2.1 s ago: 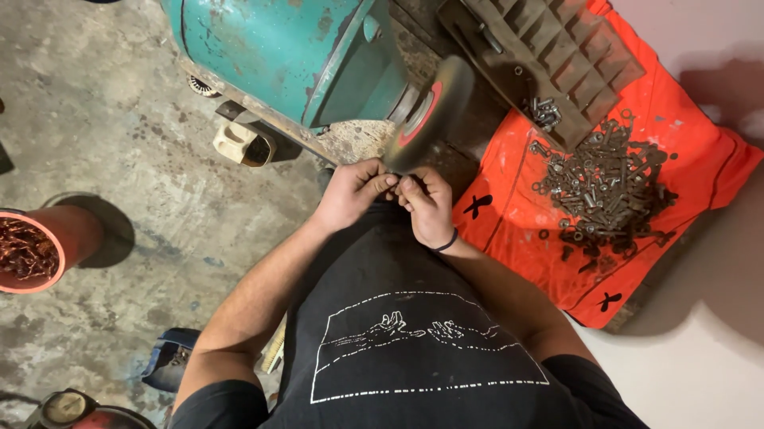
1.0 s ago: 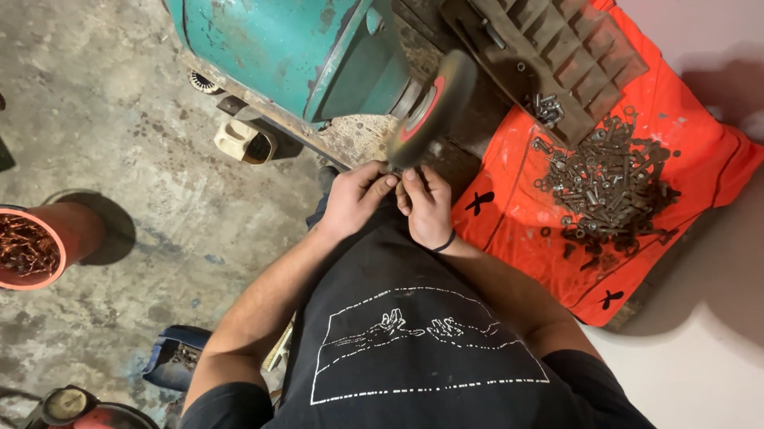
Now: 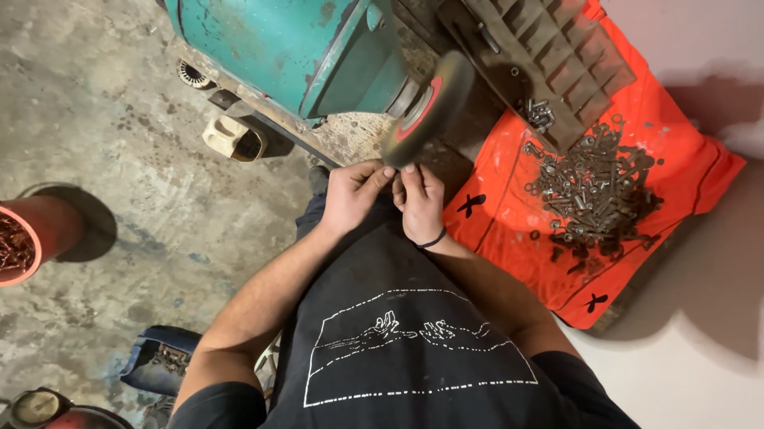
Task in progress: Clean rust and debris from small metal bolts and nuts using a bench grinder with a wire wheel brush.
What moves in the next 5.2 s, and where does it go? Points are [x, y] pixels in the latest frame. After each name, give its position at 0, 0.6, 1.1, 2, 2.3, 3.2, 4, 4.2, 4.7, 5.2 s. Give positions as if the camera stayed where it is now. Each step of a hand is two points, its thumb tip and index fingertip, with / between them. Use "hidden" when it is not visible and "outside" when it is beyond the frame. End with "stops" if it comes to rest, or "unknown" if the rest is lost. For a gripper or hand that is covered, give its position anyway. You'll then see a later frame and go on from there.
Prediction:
small metal bolt: [398, 169] [400, 170] [400, 168] [389, 170] [396, 169] [394, 212] hidden hidden hidden hidden
left hand: [391, 169]/[391, 184] [392, 170]/[385, 178] [395, 172]/[382, 175] [384, 172]/[384, 178] [394, 168]/[389, 177] [396, 227]/[401, 213] [447, 228]/[446, 232] [483, 204]/[502, 200] [531, 206]/[544, 198] [529, 201]/[532, 195]
right hand: [409, 166]/[400, 178] [413, 163]/[399, 175] [412, 163]/[404, 181] [384, 180]/[370, 185] [395, 174]/[380, 182] [394, 220]/[397, 212] [574, 215]/[576, 213] [581, 226]/[581, 223] [555, 215]/[557, 207] [549, 209]/[552, 200]

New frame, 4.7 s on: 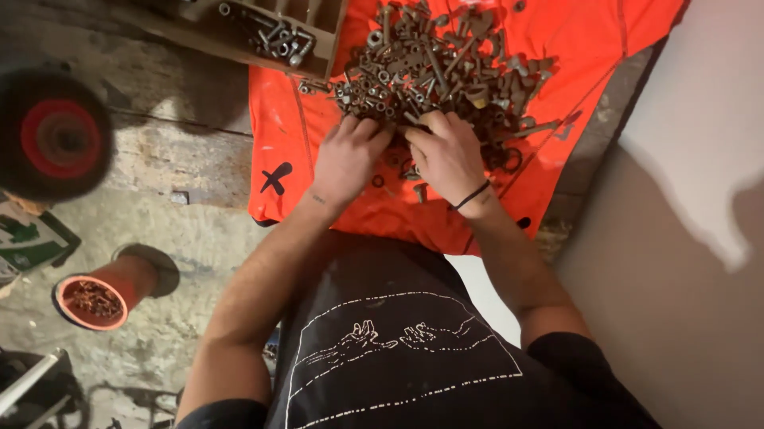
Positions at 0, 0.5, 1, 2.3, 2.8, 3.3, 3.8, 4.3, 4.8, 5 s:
small metal bolt: hidden hidden [387, 147] [158, 279] [153, 268] [151, 258] [158, 259] [151, 260] [142, 259] [141, 258]
left hand: [374, 149]/[388, 128] [372, 143]/[373, 133] [373, 167]/[370, 143] [148, 298]/[144, 285] [140, 282]/[142, 270] [133, 270]/[140, 262] [126, 269]/[137, 264] [129, 266]/[139, 264] [118, 269]/[129, 263] [115, 268]/[126, 265]
right hand: [412, 143]/[406, 133] [400, 140]/[396, 127] [391, 152]/[395, 144] [175, 281]/[180, 272] [162, 270]/[165, 261] [173, 259]/[172, 250] [183, 251]/[184, 244] [170, 253]/[172, 245] [163, 258]/[163, 253] [162, 256]/[166, 256]

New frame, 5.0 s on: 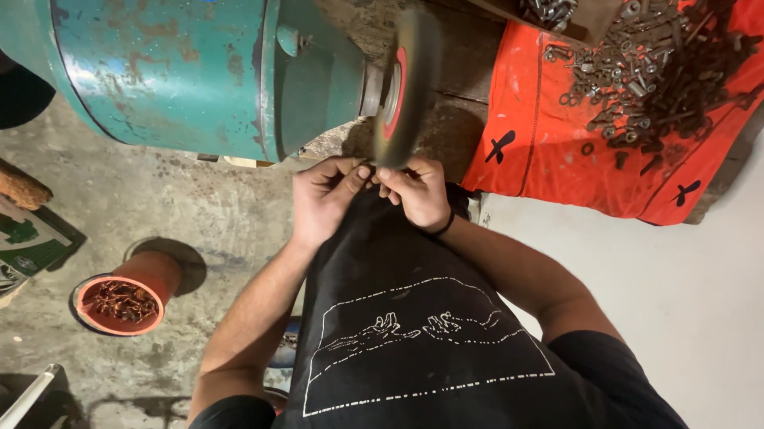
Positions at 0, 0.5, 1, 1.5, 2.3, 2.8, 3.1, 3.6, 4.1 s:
small metal bolt: [372, 167] [388, 168] [391, 170] [381, 166] [403, 169] [380, 163] [383, 165] [402, 166] [378, 166]
left hand: [364, 169]/[367, 169] [380, 167]/[381, 172] [384, 172]/[389, 166] [375, 173]/[376, 173] [396, 168]/[400, 172] [370, 170]/[371, 161] [377, 168]/[380, 169] [392, 167]/[393, 170] [368, 172]/[372, 173]
right hand: [383, 171]/[381, 174] [399, 167]/[392, 161] [405, 169]/[402, 159] [393, 172]/[393, 175] [415, 165]/[410, 164] [391, 170]/[385, 171] [394, 168]/[391, 171] [412, 166]/[411, 162] [387, 172]/[385, 173]

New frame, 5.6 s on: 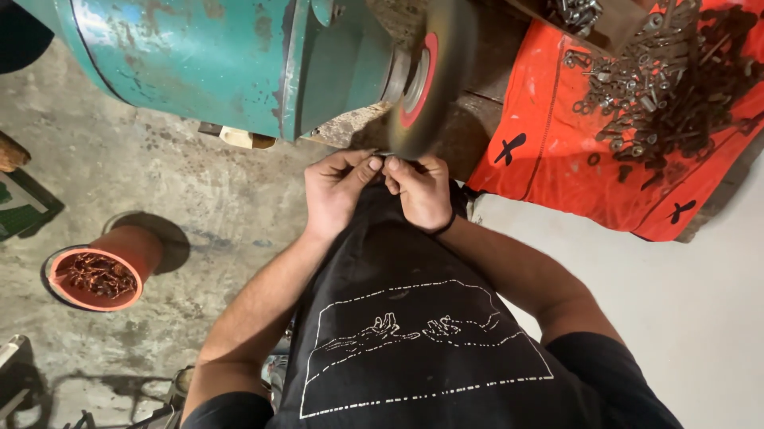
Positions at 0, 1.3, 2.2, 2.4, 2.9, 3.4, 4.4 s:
small metal bolt: [383, 155] [393, 153] [382, 174] [383, 161] [386, 148] [382, 182] hidden
left hand: [375, 162]/[381, 158] [383, 156]/[393, 153] [373, 189]/[387, 172] [381, 172]/[393, 156] [379, 145]/[388, 147] [369, 187]/[378, 176] [299, 153]/[297, 151]
right hand: [394, 162]/[389, 166] [387, 162]/[382, 172] [388, 183]/[379, 191] [390, 168]/[377, 175] [386, 156]/[372, 162] [373, 183]/[379, 187] [411, 193]/[410, 185]

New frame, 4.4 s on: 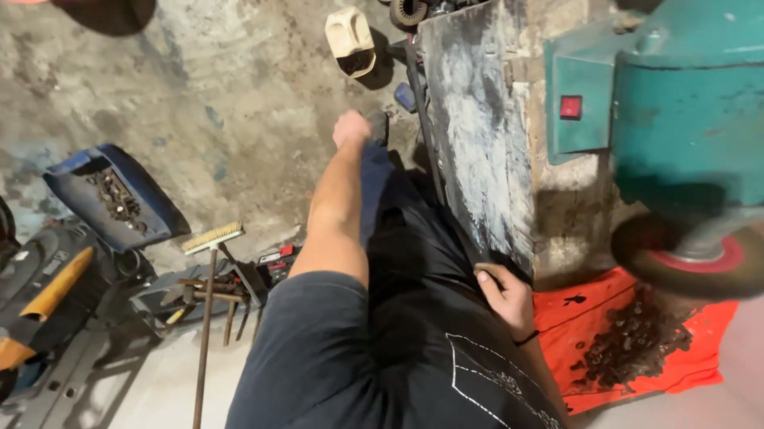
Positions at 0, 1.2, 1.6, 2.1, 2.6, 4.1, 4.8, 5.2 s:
small metal bolt: hidden hidden [590, 261] [584, 313] [536, 289] [522, 244] [515, 241] [520, 253]
left hand: [365, 126]/[360, 120] [498, 281]/[486, 276] [510, 305]/[513, 300] [547, 310]/[554, 299] [517, 279]/[521, 271] [529, 250]/[522, 253] [512, 240]/[507, 241] [507, 250]/[506, 246]
right hand: [482, 272]/[480, 263] [594, 295]/[600, 291] [581, 266]/[585, 270] [586, 318]/[590, 316] [548, 305]/[564, 307] [522, 246]/[504, 248] [520, 241]/[517, 263] [526, 264]/[533, 255]

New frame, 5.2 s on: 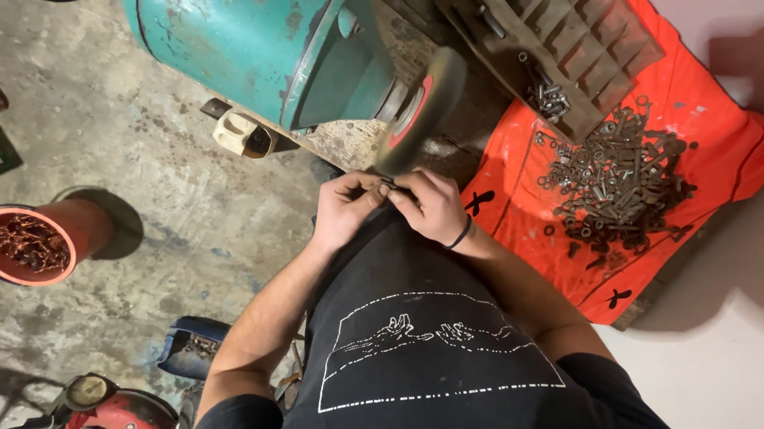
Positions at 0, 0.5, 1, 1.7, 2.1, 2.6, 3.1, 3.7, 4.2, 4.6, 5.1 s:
right hand: [390, 192]/[394, 180] [398, 180]/[395, 175] [404, 176]/[394, 186] [387, 200]/[387, 195] [390, 196]/[390, 182] [398, 186]/[402, 178] [400, 180]/[406, 178] [402, 176]/[400, 179] [404, 174]/[401, 181] stops

